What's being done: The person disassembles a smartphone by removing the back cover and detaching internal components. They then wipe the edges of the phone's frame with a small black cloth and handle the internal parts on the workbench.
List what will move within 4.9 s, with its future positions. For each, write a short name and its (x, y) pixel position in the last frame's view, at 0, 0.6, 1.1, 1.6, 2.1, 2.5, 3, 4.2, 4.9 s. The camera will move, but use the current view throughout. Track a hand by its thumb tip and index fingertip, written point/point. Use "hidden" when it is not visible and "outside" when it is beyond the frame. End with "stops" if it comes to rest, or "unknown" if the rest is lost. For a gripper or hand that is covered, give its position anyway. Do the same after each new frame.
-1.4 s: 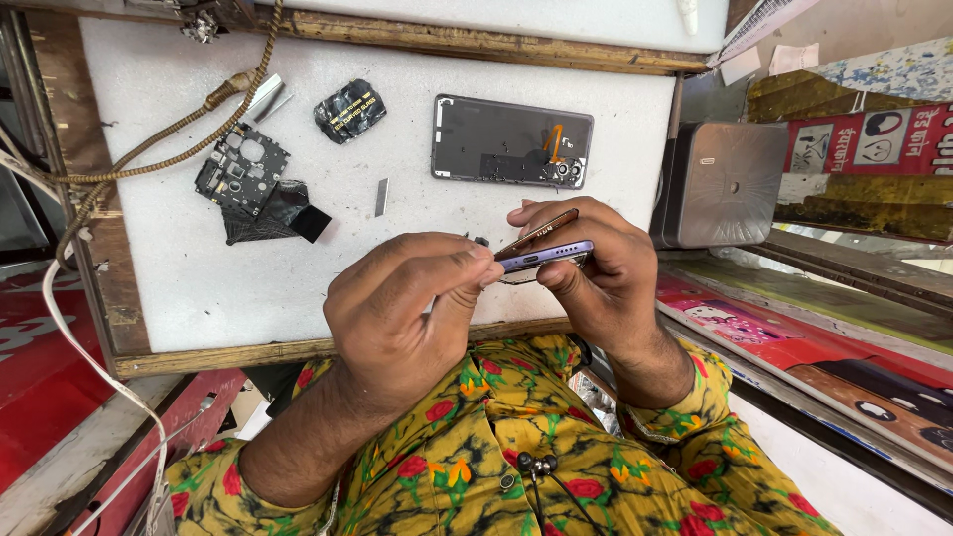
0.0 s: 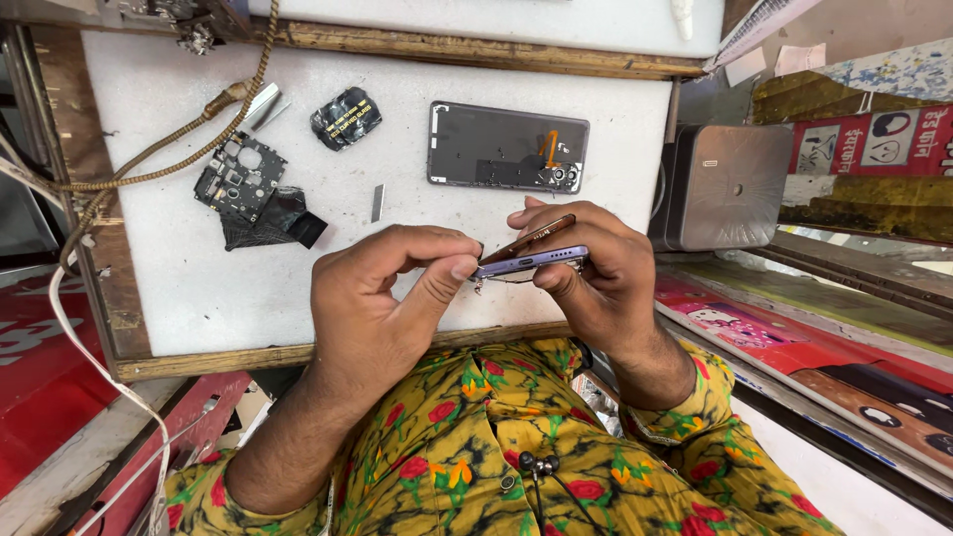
opened purple smartphone frame with loose display: (530, 256) (532, 267) (526, 278) (521, 277) (525, 272) (530, 267) (538, 259) (534, 220) (505, 254)
left hand: (468, 259)/(465, 244) (453, 295)/(463, 271) (446, 312)/(468, 279) (464, 281)/(456, 269) (469, 279)/(468, 273) (332, 211)/(333, 211) (123, 58)/(104, 48) (429, 163)/(419, 162) (463, 266)/(440, 234)
right hand: (535, 281)/(527, 252) (529, 294)/(530, 261) (514, 304)/(527, 274) (511, 302)/(526, 273) (514, 291)/(523, 267) (518, 282)/(527, 256) (530, 265)/(531, 235) (502, 189)/(514, 200) (512, 237)/(500, 230)

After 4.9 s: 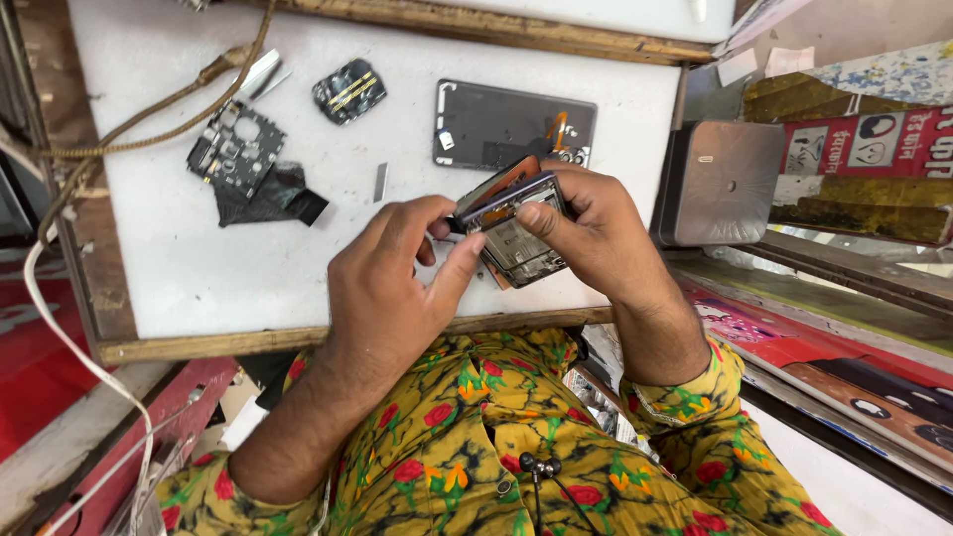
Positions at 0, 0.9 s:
opened purple smartphone frame with loose display: (517, 228) (488, 237)
left hand: (473, 240)/(451, 204) (462, 216)/(453, 197)
right hand: (524, 210)/(509, 205) (514, 212)/(489, 201)

